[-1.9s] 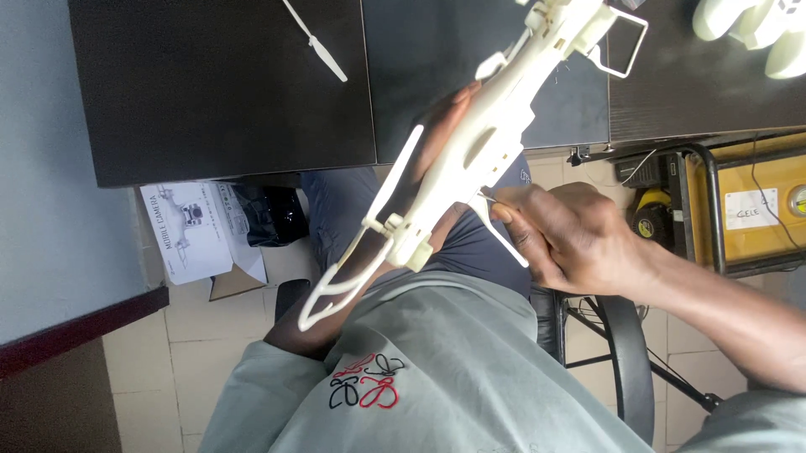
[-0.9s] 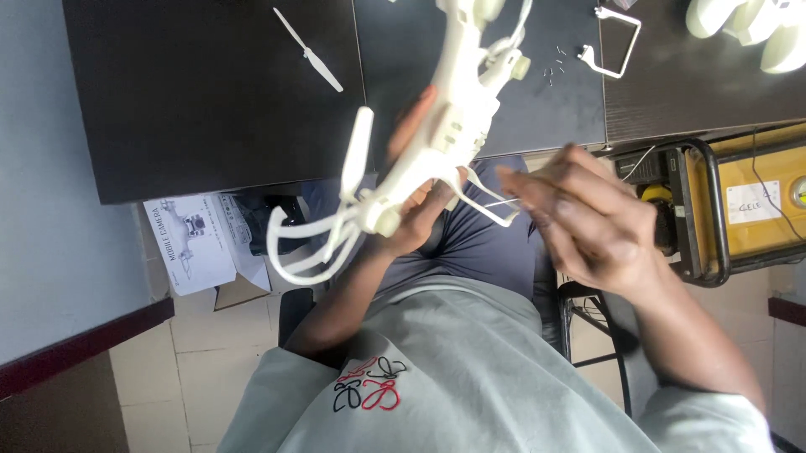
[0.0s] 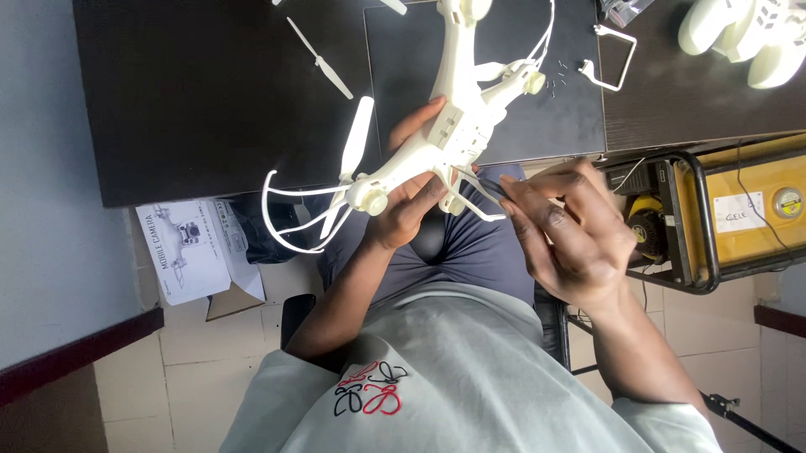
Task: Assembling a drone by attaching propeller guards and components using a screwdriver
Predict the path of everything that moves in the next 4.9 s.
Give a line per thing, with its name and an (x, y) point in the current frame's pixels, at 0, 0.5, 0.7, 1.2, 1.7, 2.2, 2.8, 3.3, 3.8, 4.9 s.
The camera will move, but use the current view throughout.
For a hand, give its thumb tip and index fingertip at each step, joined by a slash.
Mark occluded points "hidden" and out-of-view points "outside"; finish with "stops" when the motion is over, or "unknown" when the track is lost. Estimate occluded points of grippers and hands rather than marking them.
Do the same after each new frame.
white quadcopter drone: (458, 123) (458, 127) (460, 128) (470, 136) (465, 130) (474, 134) (488, 135) (478, 134) (428, 113) (394, 88)
small black screwdriver: (491, 185) (484, 186) (486, 185) (480, 196) (484, 208) (496, 194) (500, 196) (490, 194) (501, 131) (489, 104)
left hand: (446, 184)/(434, 107) (449, 183)/(434, 110) (445, 185)/(436, 110) (452, 189)/(448, 132) (461, 134)/(456, 87) (474, 144)/(457, 81) (474, 198)/(473, 133) (469, 138)/(463, 91) (425, 153)/(406, 98) (387, 120)/(371, 73)
right hand: (506, 197)/(511, 178) (501, 197)/(503, 175) (510, 198)/(502, 176) (510, 206)/(502, 193) (498, 216)/(492, 206) (508, 191)/(502, 220) (524, 199)/(529, 207) (497, 202)/(511, 211) (495, 133)/(499, 137) (554, 220)/(542, 201)

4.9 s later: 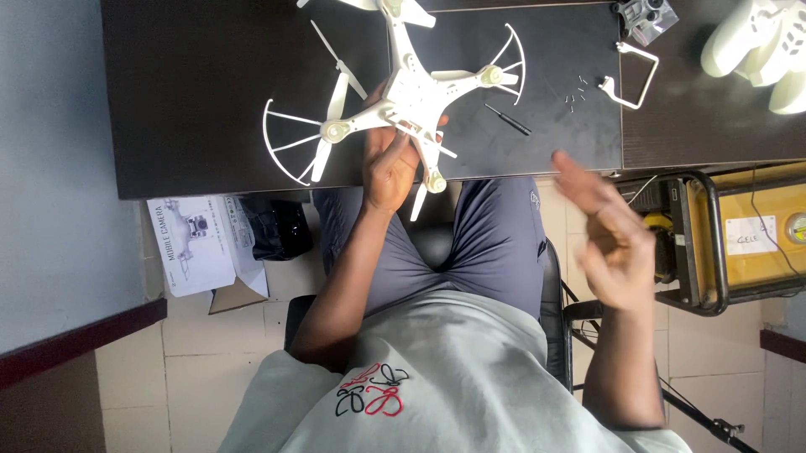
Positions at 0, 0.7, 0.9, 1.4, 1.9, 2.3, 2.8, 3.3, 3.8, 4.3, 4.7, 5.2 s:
white quadcopter drone: (414, 98) (415, 100) (416, 98) (422, 102) (459, 126) (469, 141) (476, 140) (477, 144) (478, 150) (497, 172) (510, 195) (502, 168)
small black screwdriver: (509, 120) (509, 120) (509, 120) (525, 147) (506, 189) (510, 214) (510, 212) (509, 217) (512, 218) (542, 242) (545, 258) (531, 226)
left hand: (406, 129)/(392, 82) (407, 130)/(392, 83) (407, 131)/(392, 83) (415, 137)/(399, 86) (445, 182)/(432, 123) (452, 201)/(442, 139) (456, 198)/(450, 141) (468, 200)/(460, 148) (473, 214)/(476, 151) (488, 185)/(481, 121) (505, 204)/(492, 123) (492, 173)/(483, 111)
right hand: (570, 240)/(559, 220) (527, 151)/(537, 131) (518, 130)/(525, 125) (537, 158)/(535, 142) (517, 200)/(522, 179) (534, 225)/(533, 205) (537, 226)/(536, 212) (539, 253)/(528, 235) (533, 238)/(527, 215) (555, 253)/(533, 234) (549, 263)/(536, 258) (531, 228)/(520, 250)

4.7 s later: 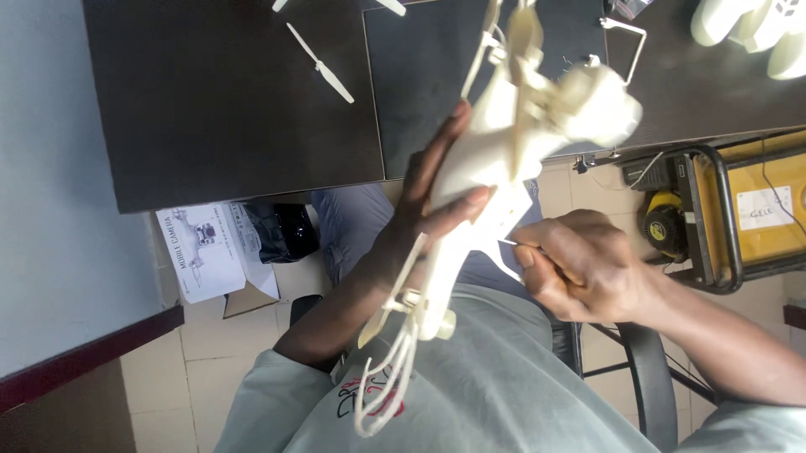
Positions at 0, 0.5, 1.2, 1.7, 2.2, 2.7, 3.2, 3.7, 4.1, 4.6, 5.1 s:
white quadcopter drone: (485, 182) (481, 156) (469, 138) (444, 131) (452, 133) (458, 130) (458, 131) (454, 137) (462, 148) stops
small black screwdriver: (515, 244) (502, 213) (535, 221) (513, 183) (502, 203) (502, 203) (498, 207) (501, 212) (506, 222) stops
left hand: (480, 192)/(462, 112) (471, 162)/(458, 99) (465, 196)/(450, 146) (440, 200)/(431, 135) (448, 194)/(445, 136) (451, 198)/(451, 134) (445, 201)/(449, 130) (452, 194)/(448, 137) (444, 147)/(437, 88) (448, 144)/(446, 86) (446, 139)/(443, 84)
right hand: (526, 250)/(515, 245) (508, 215)/(501, 237) (552, 213)/(517, 195) (534, 199)/(523, 173) (527, 220)/(521, 195) (529, 219)/(519, 193) (515, 225)/(515, 201) (509, 220)/(512, 202) (522, 237)/(522, 212) stops

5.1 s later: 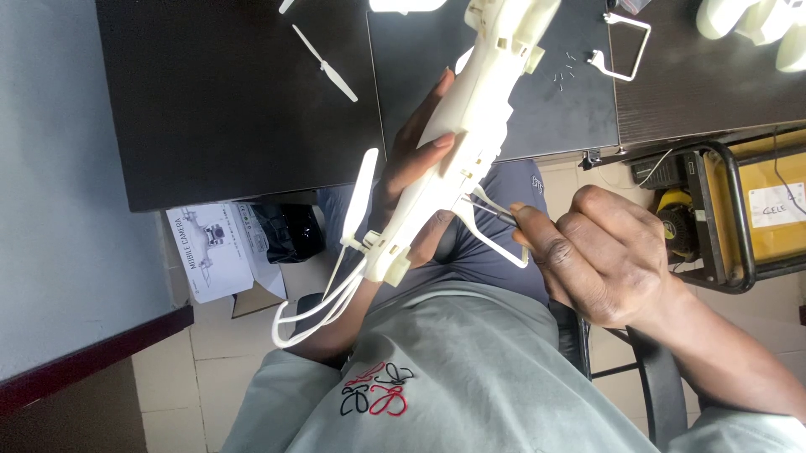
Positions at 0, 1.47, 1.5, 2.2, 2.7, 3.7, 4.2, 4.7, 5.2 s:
white quadcopter drone: (465, 141) (463, 135) (463, 135) (471, 142) (488, 153) (485, 133) (474, 128) (482, 137) (421, 94)
small black screwdriver: (504, 216) (499, 214) (498, 213) (500, 204) (513, 204) (496, 214) (491, 190) (504, 186) (572, 173)
left hand: (448, 137)/(444, 82) (445, 199)/(452, 137) (444, 204)/(451, 135) (458, 144)/(427, 65) (478, 161)/(456, 80) (464, 195)/(469, 124) (453, 120)/(441, 59) (465, 133)/(452, 66) (413, 131)/(395, 72)
right hand: (518, 232)/(523, 207) (506, 227)/(510, 209) (506, 225)/(511, 208) (517, 217)/(515, 213) (527, 201)/(541, 238) (532, 199)/(527, 211) (513, 198)/(499, 206) (511, 177)/(513, 218) (575, 181)/(574, 183)

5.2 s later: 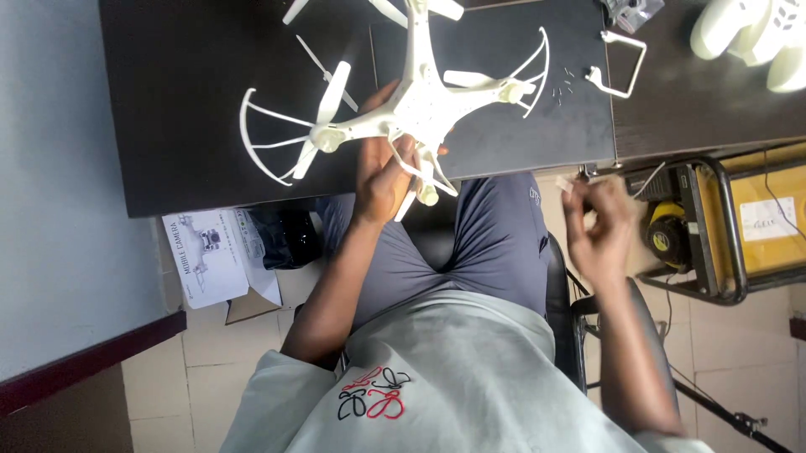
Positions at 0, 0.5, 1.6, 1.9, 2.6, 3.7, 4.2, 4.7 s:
white quadcopter drone: (424, 107) (425, 96) (456, 101) (460, 96) (430, 113) (453, 87) (460, 83) (456, 78)
small black screwdriver: (569, 186) (512, 230) hidden hidden (550, 191) (536, 218) (538, 222) (529, 230)
left hand: (416, 142)/(399, 85) (423, 132)/(402, 79) (453, 146)/(436, 102) (453, 149)/(462, 131) (446, 135)/(423, 69) (411, 102)/(478, 68) (418, 105)/(455, 70) (448, 84)/(435, 100)
right hand: (572, 194)/(572, 197) (511, 237)/(502, 237) (471, 186)/(481, 196) (480, 189)/(487, 200) (529, 187)/(524, 189) (520, 215)/(518, 220) (522, 220)/(521, 226) (508, 224)/(508, 227)

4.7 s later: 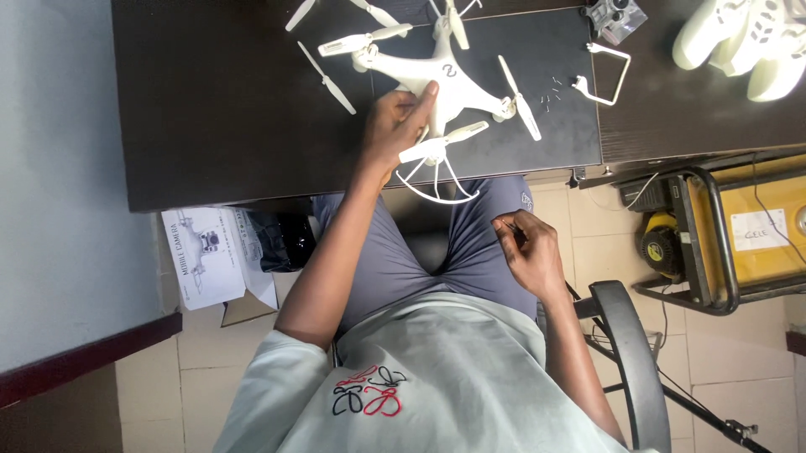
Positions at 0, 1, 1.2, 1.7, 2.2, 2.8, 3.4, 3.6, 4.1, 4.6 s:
white quadcopter drone: (445, 83) (447, 76) (441, 88) (451, 104) (464, 113) (435, 93) (454, 105) stops
small black screwdriver: (515, 230) (507, 240) (512, 242) hidden hidden hidden (628, 236) (630, 198) (635, 83) (643, 95)
white U-shaped landing skid: (607, 74) (607, 74) (607, 74) (607, 74) (607, 74) (607, 74) (607, 74) (607, 74) (607, 74) (585, 74)
left hand: (435, 87)/(425, 104) (432, 90)/(445, 91) (427, 105)/(439, 100) (411, 102)/(447, 114) (400, 144)/(409, 94) (416, 114)/(420, 72) (433, 123)/(443, 84) (431, 129)/(434, 92) stops
right hand: (495, 224)/(496, 227) (488, 234)/(488, 238) (492, 233)/(491, 238) (501, 160)/(552, 88) (480, 78)/(492, 74) (589, 157)/(575, 134) (627, 241)/(621, 242) (625, 237)/(620, 233) (615, 71)/(629, 92) (608, 60)/(618, 62)

